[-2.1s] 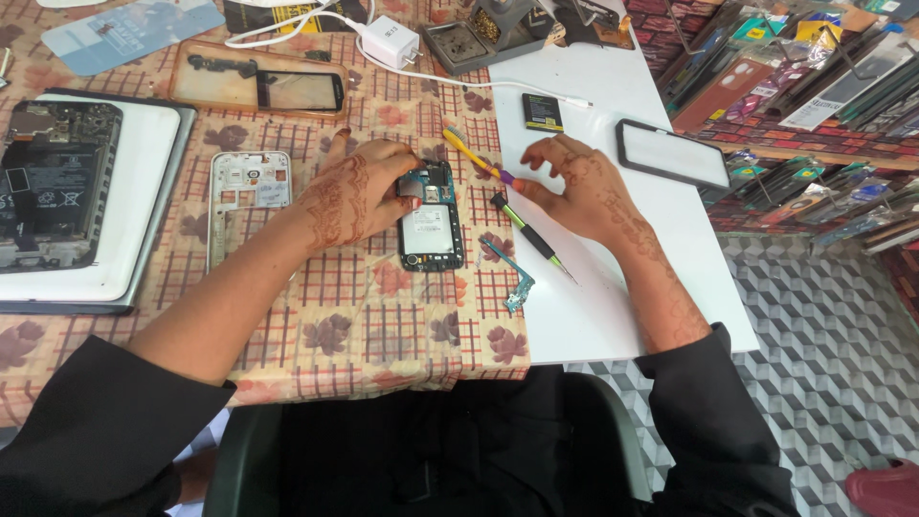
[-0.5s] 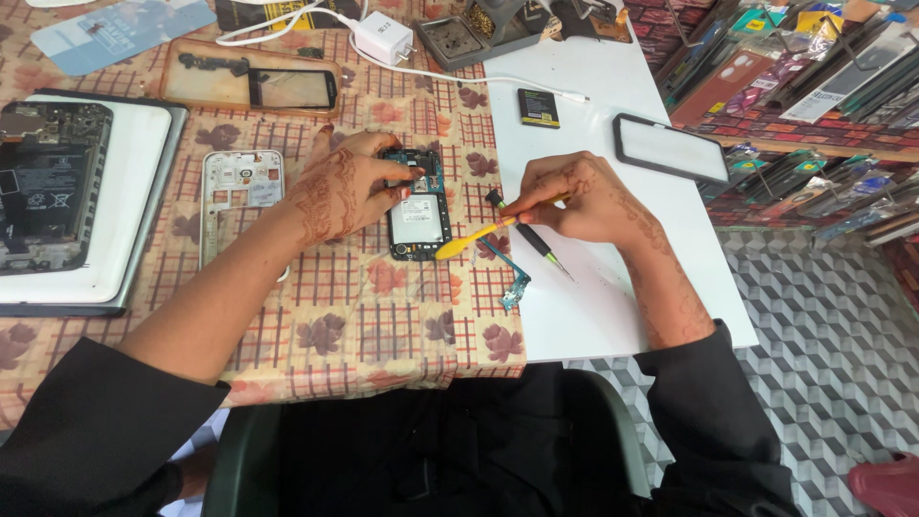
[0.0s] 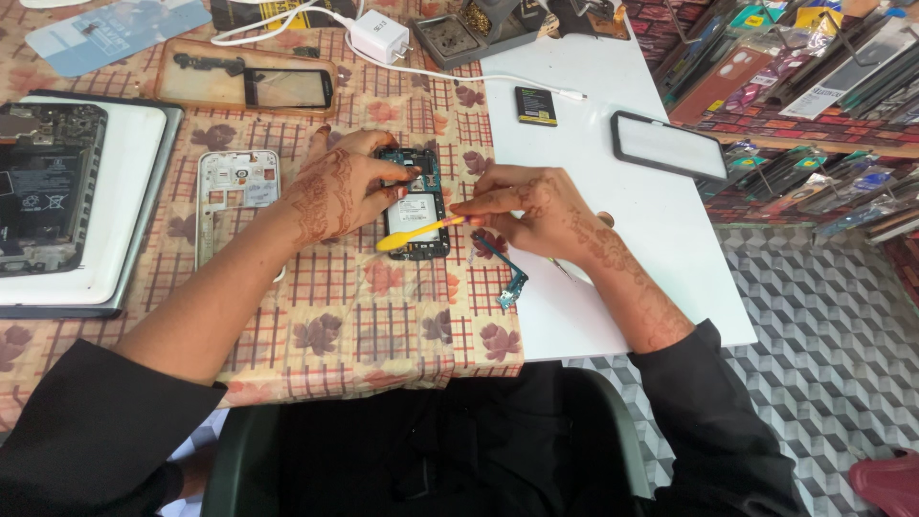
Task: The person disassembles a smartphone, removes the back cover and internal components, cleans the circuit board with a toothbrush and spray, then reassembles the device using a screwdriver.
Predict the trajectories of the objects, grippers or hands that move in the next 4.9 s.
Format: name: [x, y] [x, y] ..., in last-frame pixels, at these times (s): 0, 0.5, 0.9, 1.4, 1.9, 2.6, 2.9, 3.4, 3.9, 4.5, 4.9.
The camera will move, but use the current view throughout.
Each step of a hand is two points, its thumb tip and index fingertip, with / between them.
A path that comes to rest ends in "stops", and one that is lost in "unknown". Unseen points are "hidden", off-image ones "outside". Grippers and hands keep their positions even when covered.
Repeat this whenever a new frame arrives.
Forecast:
yellow and purple toothbrush: [459, 220] [509, 212] [502, 216] [545, 143] [564, 206] stops
opened smartphone body: [415, 204] [415, 203] [416, 202] [418, 204] [416, 207] [416, 208] [420, 208] [431, 220] stops
blue L-shaped circuit board: [514, 271] [514, 271] [514, 271] [514, 271] [514, 271] [508, 281] [469, 250] [458, 255] stops
left hand: [398, 198]/[411, 180] [398, 197]/[411, 181] [398, 198]/[411, 180] [400, 199]/[409, 178] [399, 201]/[407, 180] [399, 200]/[409, 179] [403, 201]/[411, 180] [430, 224]/[435, 196] [430, 264]/[432, 237] [428, 274]/[435, 232] [429, 276]/[435, 227]
right hand: [479, 223]/[451, 209] [521, 210]/[504, 198] [514, 214]/[498, 203] [550, 150]/[546, 131] [492, 251]/[477, 225] [492, 237]/[495, 224] [477, 198]/[483, 185] [459, 208]/[464, 197] [460, 212]/[465, 203] [486, 210]/[468, 209] [485, 220]/[461, 218]

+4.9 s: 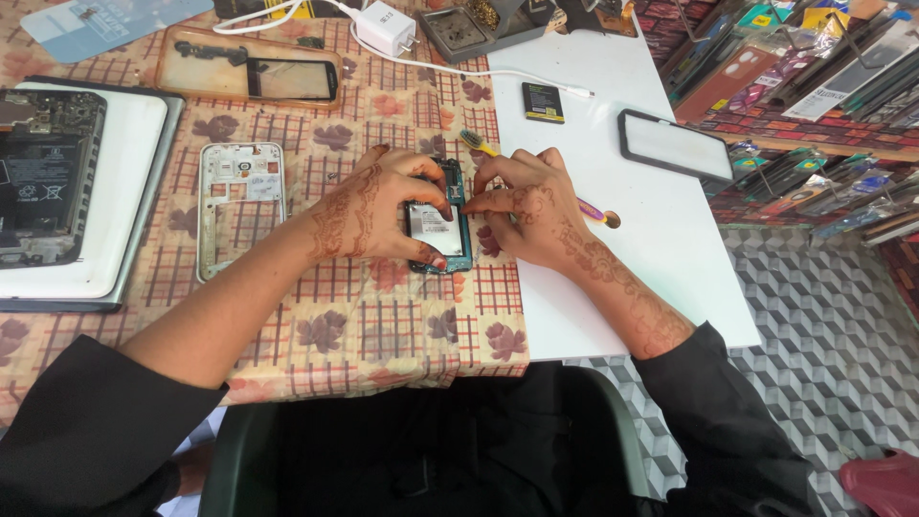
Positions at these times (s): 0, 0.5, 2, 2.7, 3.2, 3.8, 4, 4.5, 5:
white phone midframe: [241, 208] [241, 208] [241, 208] [241, 208] [241, 212] [324, 160] [414, 181] [462, 182] [446, 205]
left hand: [434, 272]/[441, 222] [437, 273]/[419, 229] [428, 276]/[423, 225] [281, 127]/[244, 91] [286, 173]/[222, 79] [308, 77]/[293, 77] [391, 114]/[366, 102] [420, 138]/[422, 118] [407, 152]/[403, 133]
right hand: [491, 216]/[468, 214] [492, 215]/[468, 216] [492, 218]/[465, 203] [490, 205]/[468, 199] [492, 204]/[468, 195] [465, 227]/[462, 180] [461, 287]/[464, 143] [462, 286]/[457, 167] [465, 300]/[438, 217]

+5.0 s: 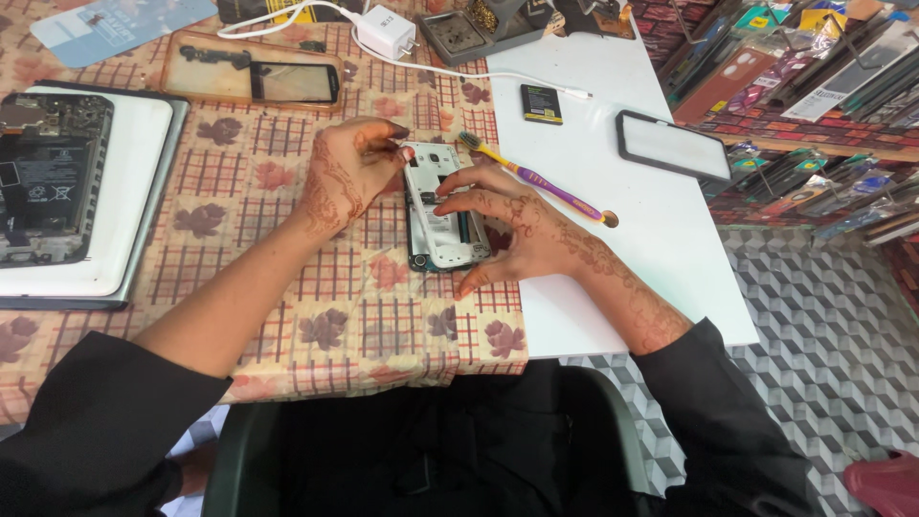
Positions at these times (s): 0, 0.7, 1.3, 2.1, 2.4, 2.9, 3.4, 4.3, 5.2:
white phone midframe: [445, 205] [441, 204] [439, 209] [438, 213] [438, 213] [438, 213] [436, 211] [433, 213] [432, 218]
left hand: [408, 154]/[403, 135] [429, 216]/[410, 136] [423, 204]/[421, 137] [416, 209]/[419, 162] [422, 208]/[421, 165] [424, 215]/[423, 168] [420, 211]/[412, 156] [418, 210]/[410, 154] [404, 234]/[388, 172]
right hand: [464, 300]/[437, 218] [474, 280]/[452, 244] [466, 292]/[440, 251] [463, 289]/[439, 260] [461, 288]/[440, 260] [463, 291]/[444, 254] [464, 287]/[445, 259] [464, 284]/[445, 261] [479, 276]/[477, 266]

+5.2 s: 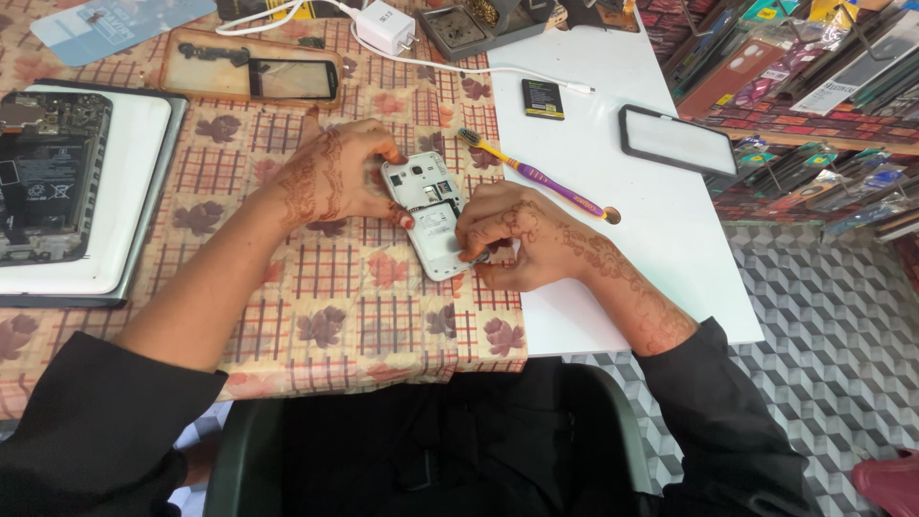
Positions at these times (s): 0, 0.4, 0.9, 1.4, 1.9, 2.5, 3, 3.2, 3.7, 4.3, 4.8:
left hand: [404, 232]/[388, 169] [387, 213]/[404, 167] [402, 228]/[395, 177] [404, 230]/[422, 179] [402, 230]/[411, 179] [399, 200]/[387, 168] [399, 199]/[381, 176] [400, 193]/[386, 160] [431, 268]/[419, 156] [434, 290]/[416, 161] [422, 263]/[442, 165]
right hand: [479, 274]/[477, 264] [464, 297]/[453, 260] [461, 291]/[448, 265] [464, 246]/[462, 212] [456, 231]/[454, 196] [448, 226]/[430, 168] [445, 235]/[429, 172] [445, 234]/[429, 169] [478, 264]/[450, 166] [501, 176]/[501, 131] [523, 231]/[517, 200]

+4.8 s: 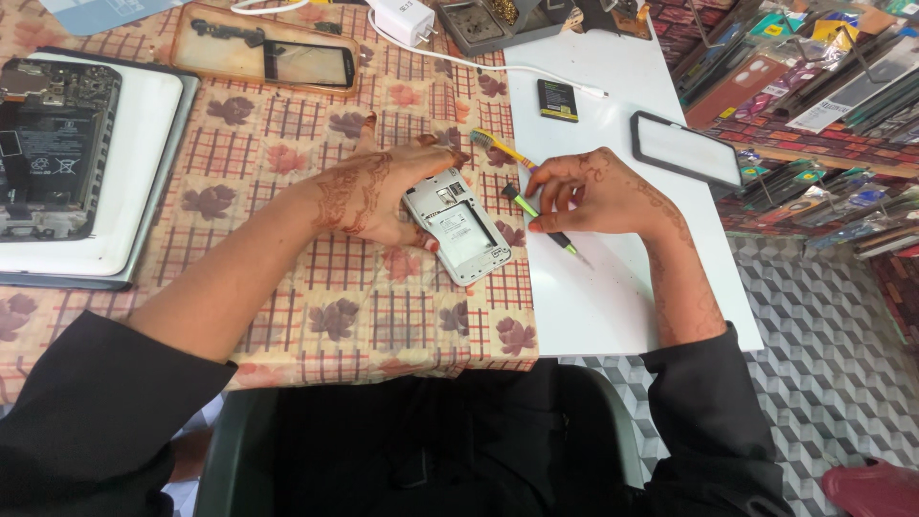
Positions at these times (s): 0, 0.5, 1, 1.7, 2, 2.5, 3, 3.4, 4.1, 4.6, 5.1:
black and green screwdriver: [546, 225] [565, 129] [515, 139] [455, 177] [459, 173] [473, 176] [471, 182] [472, 183] [470, 179] [504, 127] [454, 124]
left hand: [432, 258]/[457, 160] [433, 174]/[403, 157] [354, 167]/[346, 149] [368, 158]/[372, 143] [372, 160]/[373, 142] [378, 178]/[368, 156] [380, 183]/[368, 160] [381, 182]/[369, 158] [393, 189]/[377, 168] [383, 236]/[402, 168] [387, 247]/[391, 180]
right hand: [535, 231]/[531, 199] [573, 128]/[604, 69] [525, 148]/[554, 125] [479, 196]/[469, 184] [482, 191]/[473, 179] [498, 185]/[492, 167] [501, 191]/[492, 176] [499, 190]/[490, 174] [499, 186]/[496, 160] [527, 114]/[533, 103] [450, 153]/[495, 66]

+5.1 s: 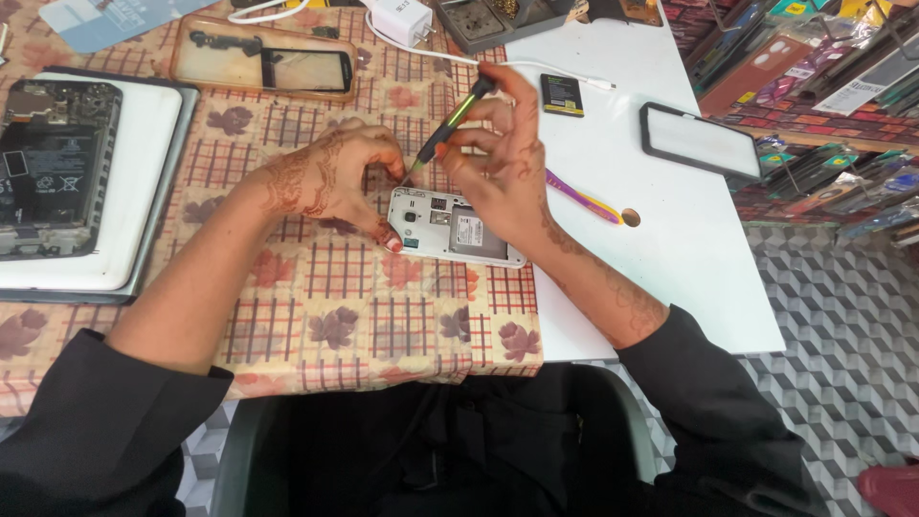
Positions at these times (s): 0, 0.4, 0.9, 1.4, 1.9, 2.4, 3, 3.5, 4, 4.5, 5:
black and green screwdriver: [445, 129] [435, 139] [423, 149] [425, 146] [413, 168] [417, 153] [410, 147] [408, 140] [405, 141] [411, 140] [418, 133]
left hand: [388, 254]/[391, 186] [389, 253]/[392, 184] [389, 250]/[394, 183] [391, 252]/[394, 182] [389, 251]/[392, 181] [387, 249]/[387, 183] [387, 243]/[396, 180] [390, 249]/[398, 180] [392, 247]/[395, 166] [361, 174]/[384, 162] [369, 175]/[390, 159]
right hand: [448, 157]/[489, 67] [438, 172]/[463, 84] [423, 173]/[444, 98] [418, 165]/[445, 100] [411, 189]/[427, 140] [416, 185]/[437, 132] [407, 189]/[427, 106] [405, 172]/[411, 102] [407, 169]/[407, 108] [410, 163]/[418, 105] [412, 160]/[435, 93]

